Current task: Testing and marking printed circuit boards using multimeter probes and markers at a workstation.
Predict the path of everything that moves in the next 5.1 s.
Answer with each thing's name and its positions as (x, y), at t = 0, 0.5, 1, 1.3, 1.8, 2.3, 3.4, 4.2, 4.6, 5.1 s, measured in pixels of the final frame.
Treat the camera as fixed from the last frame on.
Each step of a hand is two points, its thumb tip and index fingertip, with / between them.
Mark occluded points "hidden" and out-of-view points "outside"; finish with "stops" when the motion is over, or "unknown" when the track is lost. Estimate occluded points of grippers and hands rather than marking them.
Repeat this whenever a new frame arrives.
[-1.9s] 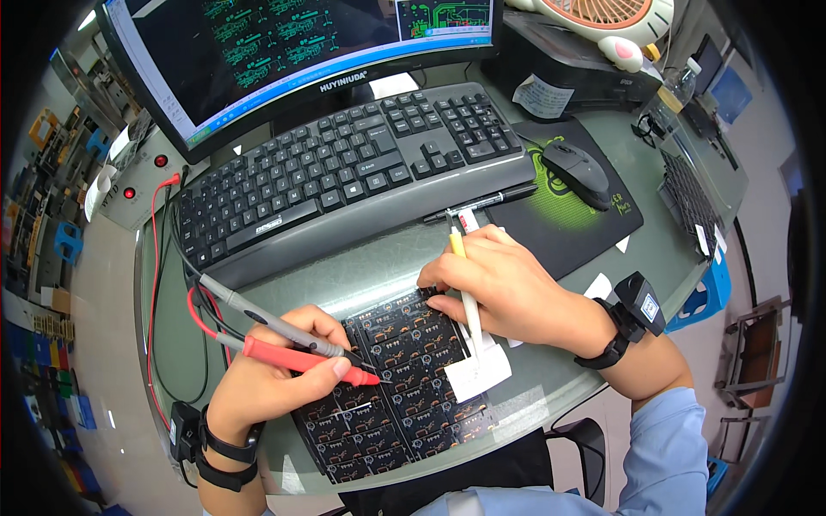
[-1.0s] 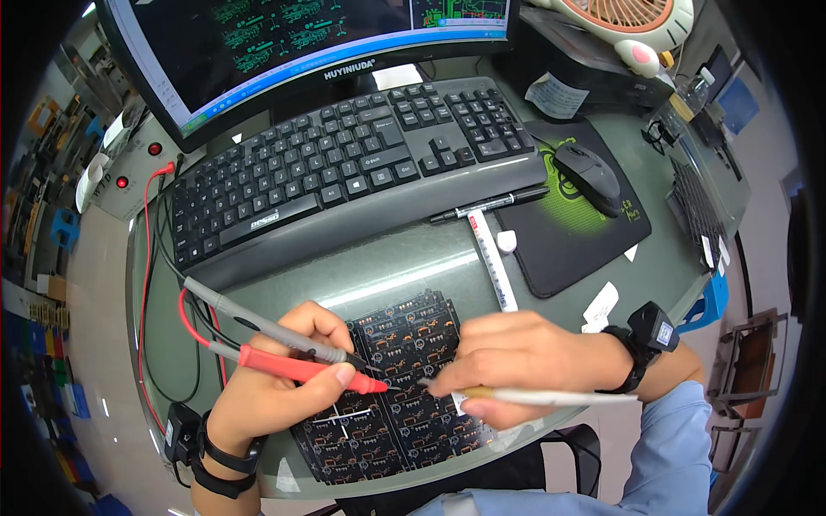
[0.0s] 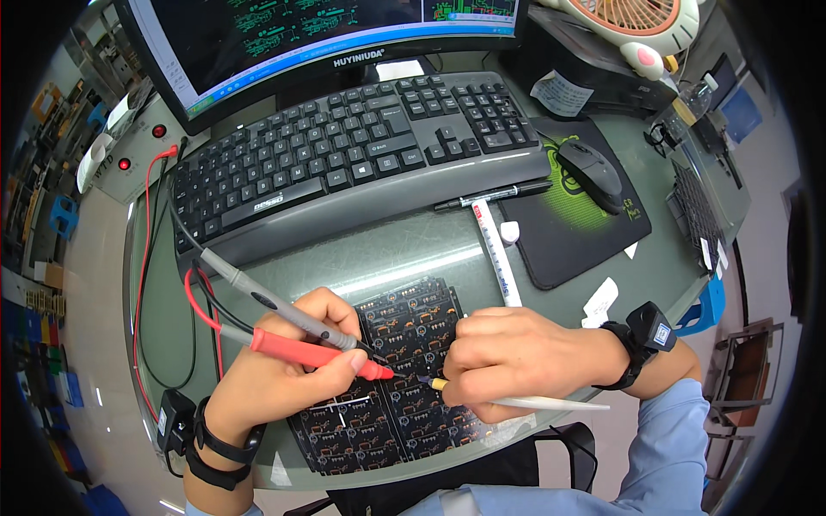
red and gray multimeter probes: (305, 341) (315, 337) (318, 340) (306, 335) (309, 339) (310, 339) (308, 340) (305, 342) (307, 341) (240, 300)
white-handled craft knife: (514, 400) (513, 397) (514, 398) (516, 378) (511, 375) (518, 370) (518, 371) (518, 373) (605, 282) (538, 281)
white paint marker: (497, 257) (497, 257) (497, 257) (497, 257) (497, 257) (497, 257) (497, 257) (497, 257) (497, 257) (489, 237)
left hand: (367, 359)/(349, 344) (372, 363)/(359, 349) (372, 366)/(361, 349) (366, 362)/(353, 344) (371, 367)/(355, 349) (367, 366)/(354, 349) (370, 368)/(352, 350) (367, 367)/(351, 350) (363, 362)/(348, 348) (292, 295)/(320, 313)
right hand: (472, 400)/(468, 393) (468, 399)/(457, 400) (468, 403)/(460, 398) (460, 413)/(439, 384) (455, 399)/(451, 381) (453, 395)/(465, 375) (451, 390)/(466, 372) (452, 392)/(466, 373) (512, 265)/(490, 259) (509, 281)/(503, 222)

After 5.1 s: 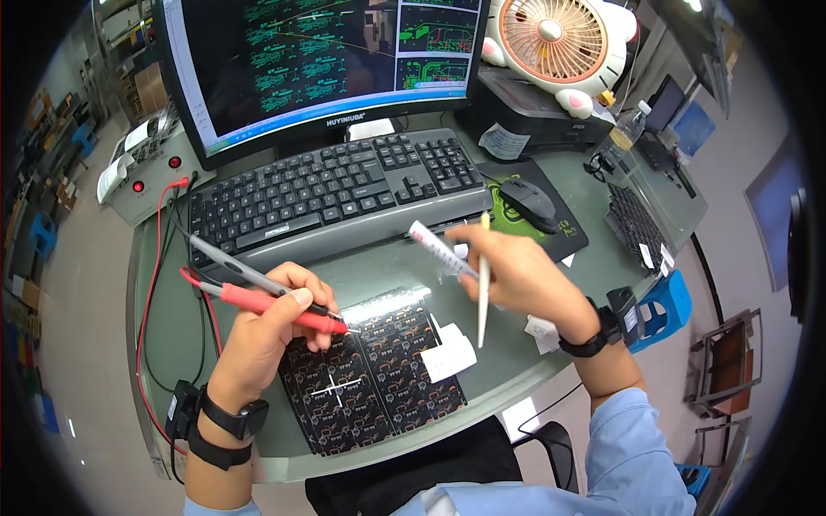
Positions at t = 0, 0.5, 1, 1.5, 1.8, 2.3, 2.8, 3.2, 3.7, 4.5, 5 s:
red and gray multimeter probes: (263, 292) (291, 341) (287, 328) (291, 330) (292, 331) (299, 329) (297, 329) (261, 303) (205, 265) (230, 268) (235, 267)
white-handled craft knife: (484, 281) (443, 324) (465, 345) (460, 351) (463, 345) (444, 354) (448, 351) (545, 318) (479, 403) (502, 259) (441, 318)
white paint marker: (444, 252) (411, 280) (459, 327) (455, 336) (456, 328) (434, 334) (439, 332) (525, 290) (460, 386) (488, 203) (428, 300)
black circuit board panel with paper tag: (369, 370) (369, 370) (369, 370) (369, 370) (369, 370) (369, 370) (369, 370) (369, 370) (367, 369) (354, 288) (348, 290)
left hand: (305, 286)/(323, 304) (341, 357)/(359, 388) (326, 337)/(347, 384) (333, 341)/(350, 386) (335, 348)/(350, 388) (334, 348)/(350, 390) (335, 346)/(350, 389) (294, 304)/(318, 346) (238, 250)/(253, 225) (287, 269)/(260, 294) (287, 265)/(260, 291)
right hand: (462, 284)/(454, 240) (378, 310)/(388, 285) (414, 353)/(432, 337) (410, 360)/(430, 343) (412, 354)/(431, 338) (395, 362)/(413, 344) (401, 358)/(417, 339) (494, 295)/(482, 285) (447, 415)/(447, 391) (439, 210)/(433, 176) (388, 307)/(411, 297)

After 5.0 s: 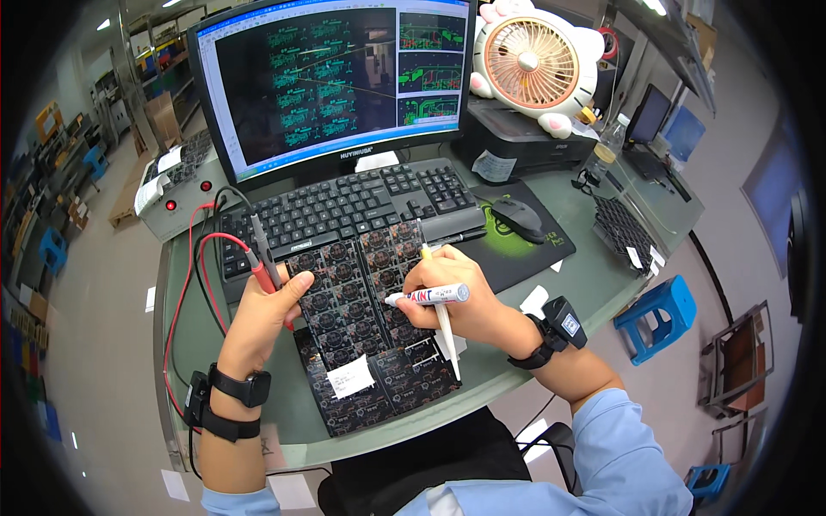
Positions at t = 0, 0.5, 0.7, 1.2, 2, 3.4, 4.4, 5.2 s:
red and gray multimeter probes: (267, 271) (270, 273) (269, 274) (247, 346) (195, 288) (337, 335) (217, 291) (302, 340)
white-handled craft knife: (441, 311) (445, 308) (453, 311) (523, 240) (500, 299) (466, 301) (491, 252) (439, 364)
white paint marker: (430, 295) (437, 291) (443, 290) (507, 213) (467, 255) (422, 288) (476, 258) (459, 300)
black circuit board panel with paper tag: (363, 294) (365, 293) (365, 293) (390, 240) (386, 339) (400, 370) (325, 324) (357, 380)
left hand: (312, 271)/(288, 292) (314, 273)/(288, 297) (313, 274)/(291, 296) (312, 287)/(312, 261) (182, 241)/(224, 259) (369, 349)/(370, 379) (226, 272)/(261, 324) (324, 346)/(325, 376)
right hand: (397, 303)/(416, 293) (404, 297)/(418, 288) (414, 297)/(428, 288) (488, 206)/(474, 210) (439, 275)/(449, 261) (411, 291)/(416, 287) (457, 246)/(468, 252) (391, 381)/(390, 377)

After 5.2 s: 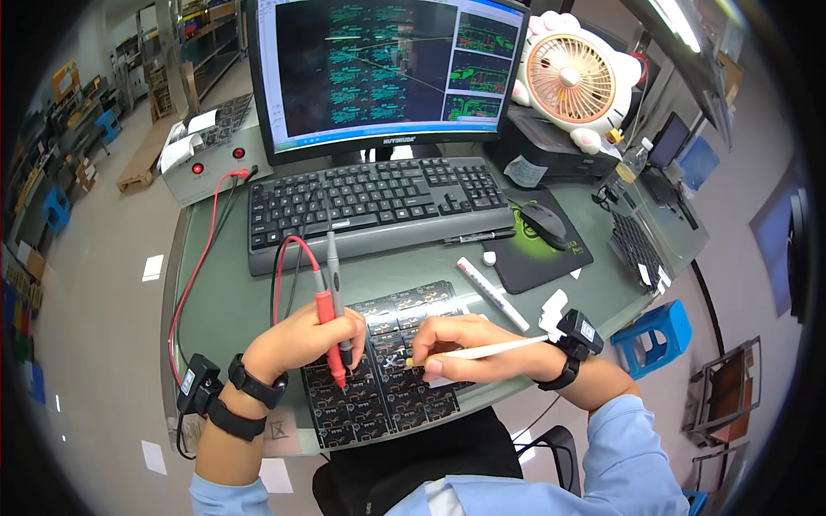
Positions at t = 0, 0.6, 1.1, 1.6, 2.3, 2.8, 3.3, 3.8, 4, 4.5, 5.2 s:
red and gray multimeter probes: (333, 320) (337, 328) (339, 329) (341, 329) (280, 302) (243, 273) (248, 271) (263, 270) (275, 282) (292, 289) (301, 291)
white-handled craft knife: (475, 352) (454, 386) (457, 386) (461, 381) (481, 313) (596, 204) (577, 215) (617, 208) (573, 260) (483, 376) (490, 350)
black circuit board panel with paper tag: (381, 365) (381, 365) (381, 365) (381, 365) (384, 328) (565, 150) (550, 177) stops
left hand: (358, 328)/(352, 359) (359, 339)/(355, 362) (361, 338)/(355, 362) (361, 340)/(357, 363) (324, 299)/(332, 331) (236, 240)/(271, 259) (246, 241)/(275, 267) (276, 249)/(298, 281) (293, 266)/(310, 293) (313, 274)/(329, 298) (320, 277)/(340, 297)
right hand: (428, 367)/(423, 363) (420, 386)/(421, 374) (424, 384)/(428, 376) (424, 383)/(429, 376) (437, 330)/(436, 309) (578, 183)/(577, 181) (563, 201)/(567, 201) (600, 191)/(612, 183) (543, 263)/(545, 237) (459, 394)/(458, 370) (460, 391)/(465, 337)

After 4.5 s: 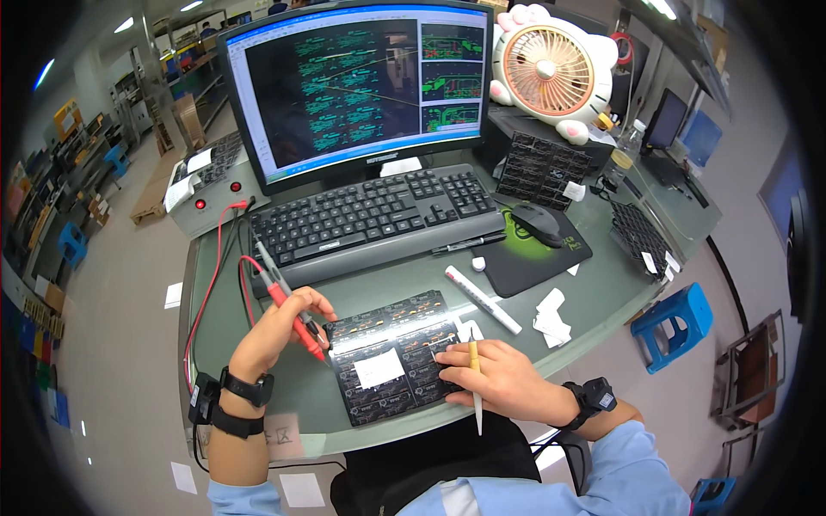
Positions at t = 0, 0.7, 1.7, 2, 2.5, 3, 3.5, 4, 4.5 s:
red and gray multimeter probes: (292, 307) (300, 309) (301, 308) (297, 303) (319, 331) (337, 336) (278, 295) (233, 280) (223, 282)
white-handled craft knife: (476, 381) (483, 355) (484, 358) (493, 351) (522, 258) (485, 194) (501, 205) (504, 210) (506, 210)
left hand: (309, 293)/(327, 313) (316, 295)/(337, 312) (312, 289)/(334, 307) (308, 284)/(332, 305) (358, 346)/(360, 339) (367, 347)/(368, 341) (295, 284)/(313, 304) (225, 260)/(250, 258) (213, 265)/(237, 258)
right hand: (454, 399)/(451, 376) (455, 396)/(457, 343) (465, 396)/(469, 353) (469, 382)/(470, 346) (490, 236)/(482, 218) (468, 182)/(468, 180) (487, 190)/(490, 181) stops

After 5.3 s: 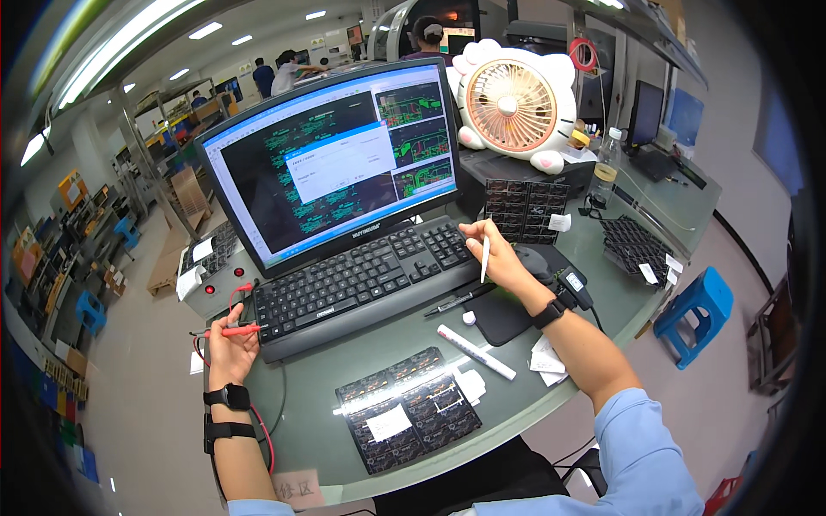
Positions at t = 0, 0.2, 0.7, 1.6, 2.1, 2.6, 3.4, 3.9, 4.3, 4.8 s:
red and gray multimeter probes: (232, 330) (238, 328) (244, 322) (238, 319) (229, 333) (231, 366) (248, 361) (129, 357) (165, 373) (239, 355)
left hand: (225, 318)/(242, 305) (227, 316)/(243, 299) (236, 311)/(252, 290) (230, 308)/(246, 289) (230, 319)/(251, 315) (227, 351)/(250, 335) (244, 347)/(266, 331) (117, 340)/(131, 317) (148, 357)/(168, 336) (222, 343)/(242, 327)

